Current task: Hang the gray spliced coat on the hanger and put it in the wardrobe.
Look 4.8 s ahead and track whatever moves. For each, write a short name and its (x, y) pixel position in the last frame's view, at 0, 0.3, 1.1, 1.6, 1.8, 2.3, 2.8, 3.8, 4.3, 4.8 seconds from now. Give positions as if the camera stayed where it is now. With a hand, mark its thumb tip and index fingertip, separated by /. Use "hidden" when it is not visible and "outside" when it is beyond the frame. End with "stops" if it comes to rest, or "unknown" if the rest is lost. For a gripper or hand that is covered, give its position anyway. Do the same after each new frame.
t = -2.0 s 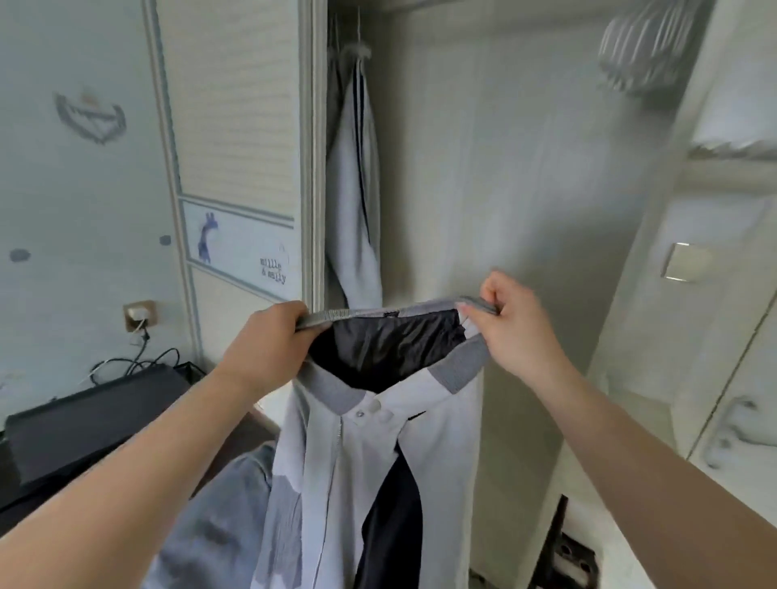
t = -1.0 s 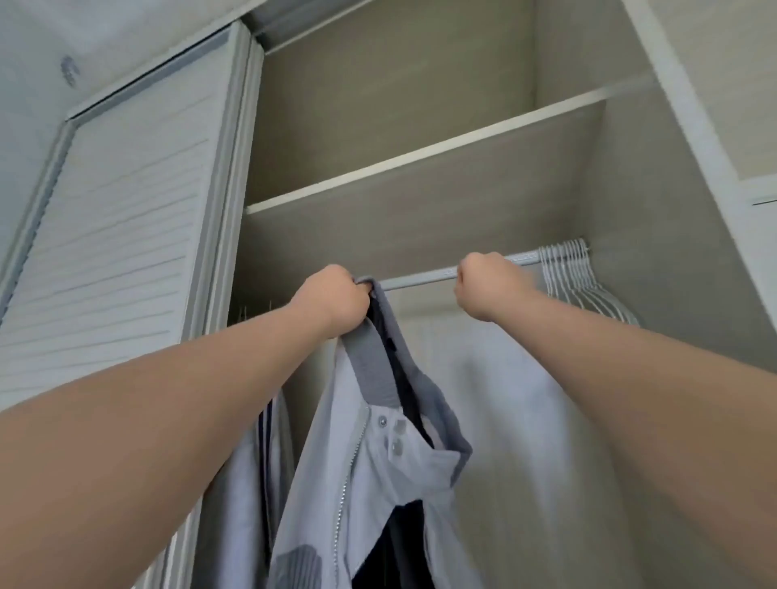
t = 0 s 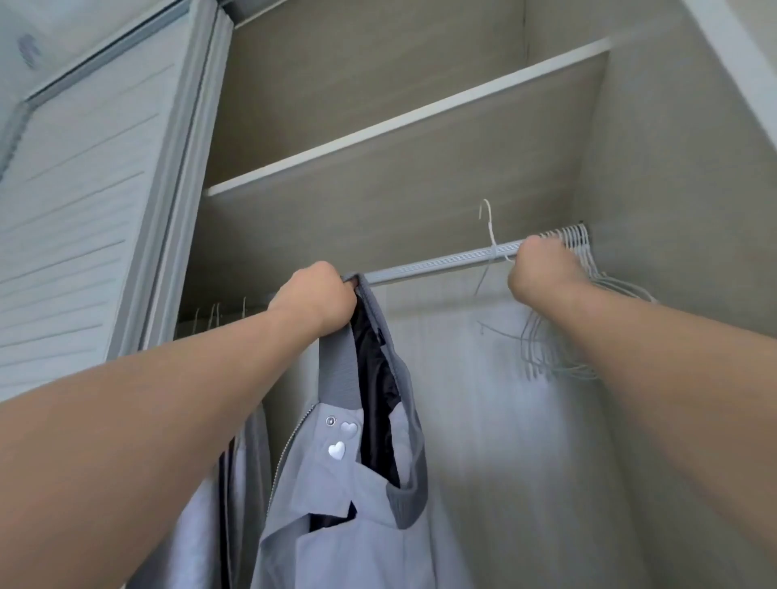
gray spliced coat: (352, 468) (283, 445) hidden hidden hidden hidden hidden hidden hidden hidden
white wire hanger: (516, 304) (437, 277) outside hidden hidden hidden hidden hidden hidden hidden
left hand: (351, 276)/(332, 301) (283, 196)/(264, 229) unknown
right hand: (534, 269)/(536, 257) (476, 260)/(476, 254) outside unknown

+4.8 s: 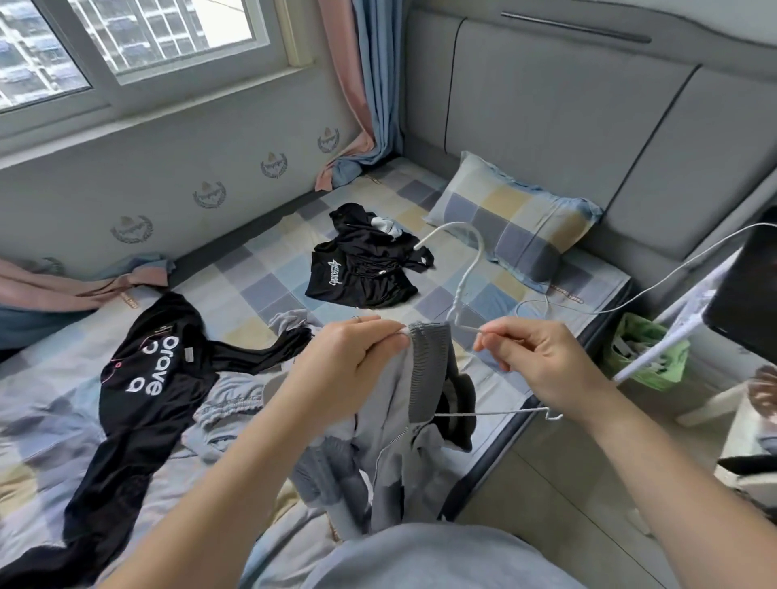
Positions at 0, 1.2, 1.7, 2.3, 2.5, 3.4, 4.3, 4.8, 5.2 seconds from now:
gray spliced coat: (388, 437) (372, 452) (373, 439) (375, 424) (376, 418) (370, 427) (420, 371) (430, 390) (440, 409)
white wire hanger: (455, 364) (406, 331) (393, 362) (379, 349) (378, 343) (381, 361) (421, 290) (450, 322) (484, 329)
left hand: (402, 332)/(405, 338) (360, 329)/(375, 337) (347, 357)/(353, 359) (343, 343)/(326, 370) (348, 336)/(333, 360) (345, 345)/(329, 367) (377, 281)/(390, 277) (416, 297)/(427, 289) (335, 291)/(347, 285)
right hand: (484, 338)/(475, 352) (400, 429)/(399, 433) (496, 376)/(493, 385) (520, 335)/(514, 345) (516, 335)/(511, 344) (523, 342)/(512, 332) (508, 264)/(497, 235) (446, 293)/(470, 314) (491, 296)/(521, 324)

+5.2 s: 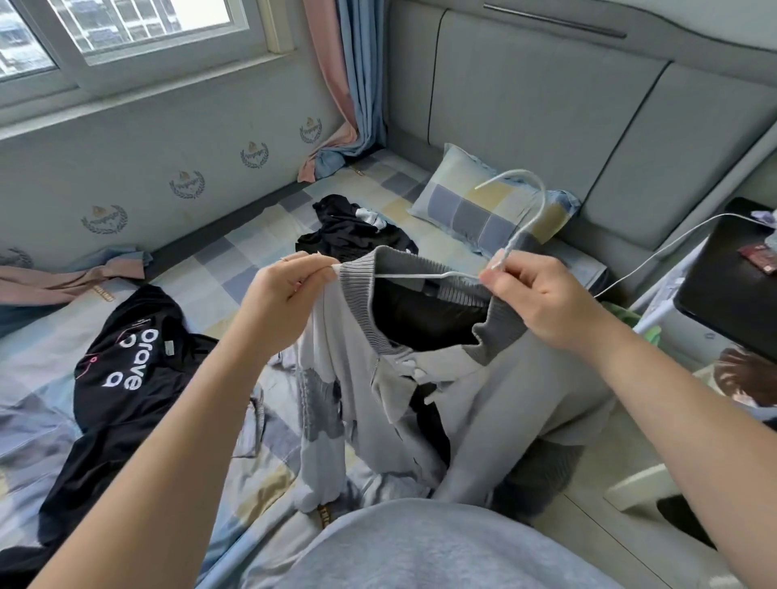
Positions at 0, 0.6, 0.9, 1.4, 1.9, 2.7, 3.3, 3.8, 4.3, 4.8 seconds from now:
gray spliced coat: (431, 383) (438, 378) (442, 389) (429, 411) (435, 435) (449, 422) (444, 420) (401, 376) (399, 364) (393, 365)
white wire hanger: (474, 304) (488, 311) (496, 333) (502, 348) (492, 362) (504, 338) (488, 331) (414, 285) (390, 285) (407, 273)
left hand: (325, 269)/(337, 264) (365, 318)/(362, 268) (308, 303)/(317, 284) (310, 309)/(316, 301) (350, 306)/(361, 301) (375, 316)/(379, 330) (397, 315)/(396, 312) (324, 276)/(328, 282) (304, 281)/(302, 287) (323, 273)/(326, 277)
right hand: (480, 271)/(508, 298) (504, 264)/(504, 296) (509, 292)/(517, 325) (511, 301)/(521, 338) (479, 318)/(503, 350) (490, 290)/(497, 316) (469, 288)/(484, 318) (537, 329)/(530, 324) (560, 250)/(568, 258) (518, 306)/(525, 279)

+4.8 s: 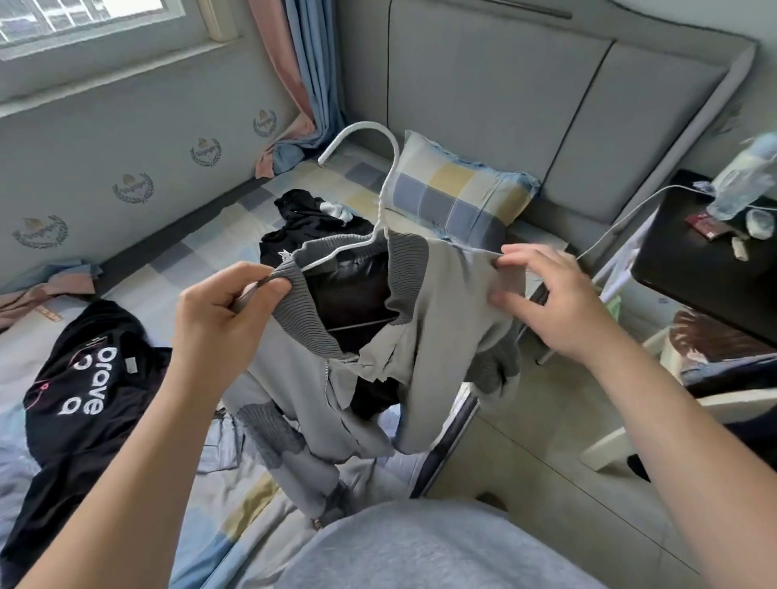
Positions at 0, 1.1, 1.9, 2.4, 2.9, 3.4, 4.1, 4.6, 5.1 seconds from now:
gray spliced coat: (370, 364) outside outside outside hidden hidden hidden hidden hidden
white wire hanger: (376, 270) outside outside hidden hidden hidden hidden hidden hidden
left hand: (288, 277)/(291, 280) (775, 337)/outside outside unknown
right hand: (490, 293)/(495, 265) outside outside unknown

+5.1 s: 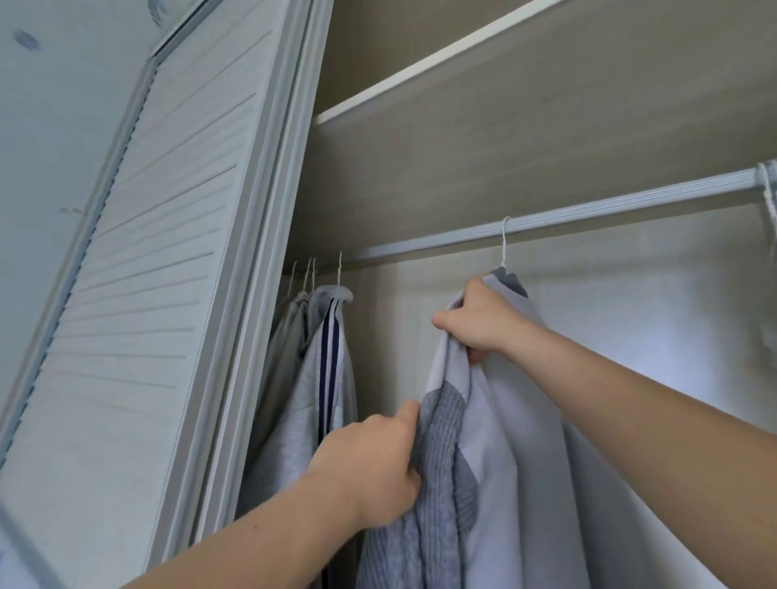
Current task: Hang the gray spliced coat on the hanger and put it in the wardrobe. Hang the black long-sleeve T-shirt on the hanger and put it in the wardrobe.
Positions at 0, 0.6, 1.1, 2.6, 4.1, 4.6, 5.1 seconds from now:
gray spliced coat: (486, 449) (369, 451) (332, 478) hidden hidden hidden hidden
white wire hanger: (501, 310) (370, 318) (348, 329) hidden hidden hidden hidden
left hand: (410, 457)/(410, 427) (295, 445)/(310, 412) (288, 465)/(317, 422) unknown
right hand: (438, 318)/(455, 309) (344, 323)/(355, 320) (346, 343)/(349, 351) unknown

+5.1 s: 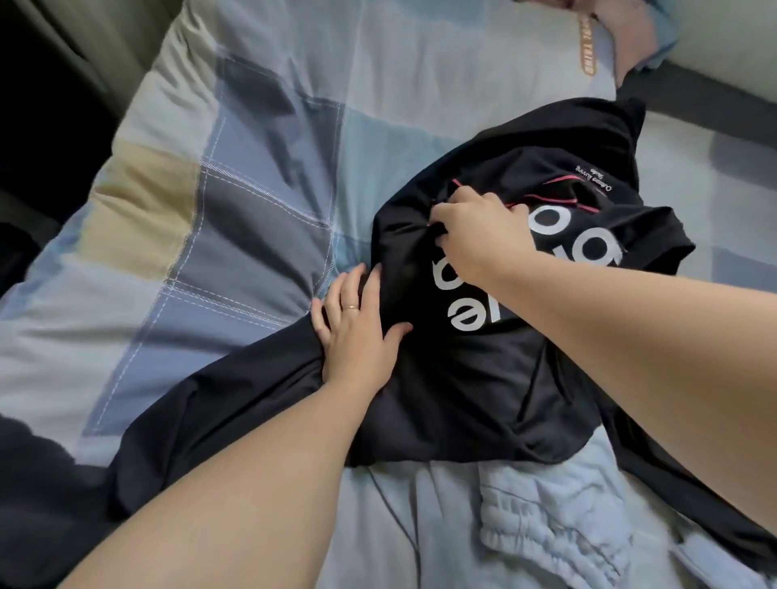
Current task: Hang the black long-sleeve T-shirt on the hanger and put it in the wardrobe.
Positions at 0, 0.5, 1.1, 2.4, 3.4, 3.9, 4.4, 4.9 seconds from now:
black long-sleeve T-shirt with white lettering: (498, 304) (498, 306) (552, 566) (535, 533) outside hidden hidden hidden
left hand: (404, 318)/(372, 266) (388, 366)/(397, 327) outside (456, 441)/(451, 427) unknown
right hand: (451, 235)/(433, 217) (539, 333)/(537, 347) outside (549, 453)/(559, 424) unknown

